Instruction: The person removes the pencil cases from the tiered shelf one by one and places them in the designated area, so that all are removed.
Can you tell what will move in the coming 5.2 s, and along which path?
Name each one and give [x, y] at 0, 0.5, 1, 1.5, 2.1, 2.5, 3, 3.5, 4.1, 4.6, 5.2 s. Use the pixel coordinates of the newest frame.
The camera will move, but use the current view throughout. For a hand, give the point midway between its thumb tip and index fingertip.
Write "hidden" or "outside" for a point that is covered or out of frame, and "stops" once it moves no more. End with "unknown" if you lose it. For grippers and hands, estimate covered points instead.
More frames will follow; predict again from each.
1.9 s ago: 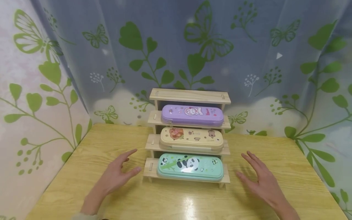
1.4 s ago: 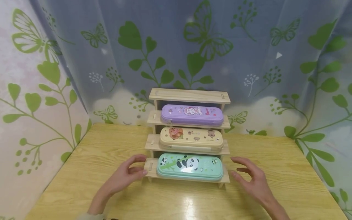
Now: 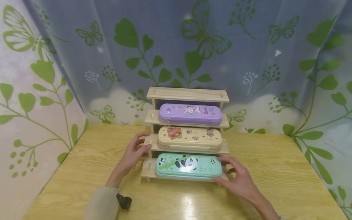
mint green panda pencil case: [189, 167] [188, 168] [190, 168] [191, 168] [195, 169] [200, 172] [220, 176] [245, 177] [269, 174] [273, 164] [264, 151]
right hand: [213, 165] [213, 167] [212, 168] [211, 171] [213, 173] [218, 174] [240, 177] [265, 178] [289, 178] [290, 171] [274, 158]

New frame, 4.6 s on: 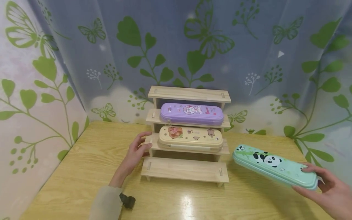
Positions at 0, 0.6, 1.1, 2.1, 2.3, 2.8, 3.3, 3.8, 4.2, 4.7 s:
mint green panda pencil case: [274, 166] [265, 152] [256, 150] [244, 154] [243, 154] [241, 154] stops
right hand: [290, 173] [274, 160] [263, 158] [246, 165] [244, 166] [243, 166] [249, 156] [237, 149] [227, 143] [219, 139]

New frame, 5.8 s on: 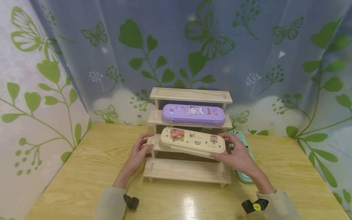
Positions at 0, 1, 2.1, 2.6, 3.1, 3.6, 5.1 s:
cream bear pencil case: [193, 142] [203, 148] [248, 157] [268, 159] [285, 156] [285, 153] [274, 156]
right hand: [213, 143] [221, 150] [266, 163] [285, 167] [299, 166] [295, 163] [280, 162]

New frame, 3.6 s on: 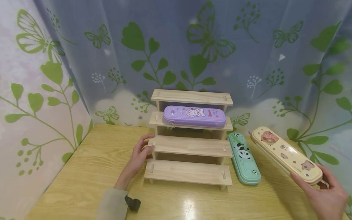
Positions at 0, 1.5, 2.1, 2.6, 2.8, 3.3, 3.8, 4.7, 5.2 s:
cream bear pencil case: [285, 155] [274, 157] [269, 157] stops
right hand: [295, 166] [281, 165] [273, 166] [273, 164] [276, 162] [274, 153] [259, 145] [238, 127] [226, 120]

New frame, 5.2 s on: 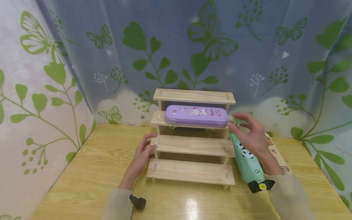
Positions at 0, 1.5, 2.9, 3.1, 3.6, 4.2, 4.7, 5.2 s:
purple bunny pencil case: [197, 116] [196, 117] [214, 119] [220, 120] [236, 120] [252, 121] [266, 123] [280, 131]
right hand: [229, 120] [213, 121] [231, 127] [238, 129] [254, 133] [270, 136] [283, 139] [293, 146]

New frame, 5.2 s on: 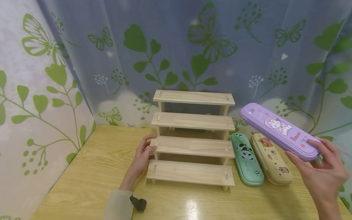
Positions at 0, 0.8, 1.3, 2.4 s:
purple bunny pencil case: [279, 131] [295, 146] [303, 154] [305, 156]
right hand: [293, 147] [304, 159] [310, 162] [312, 158]

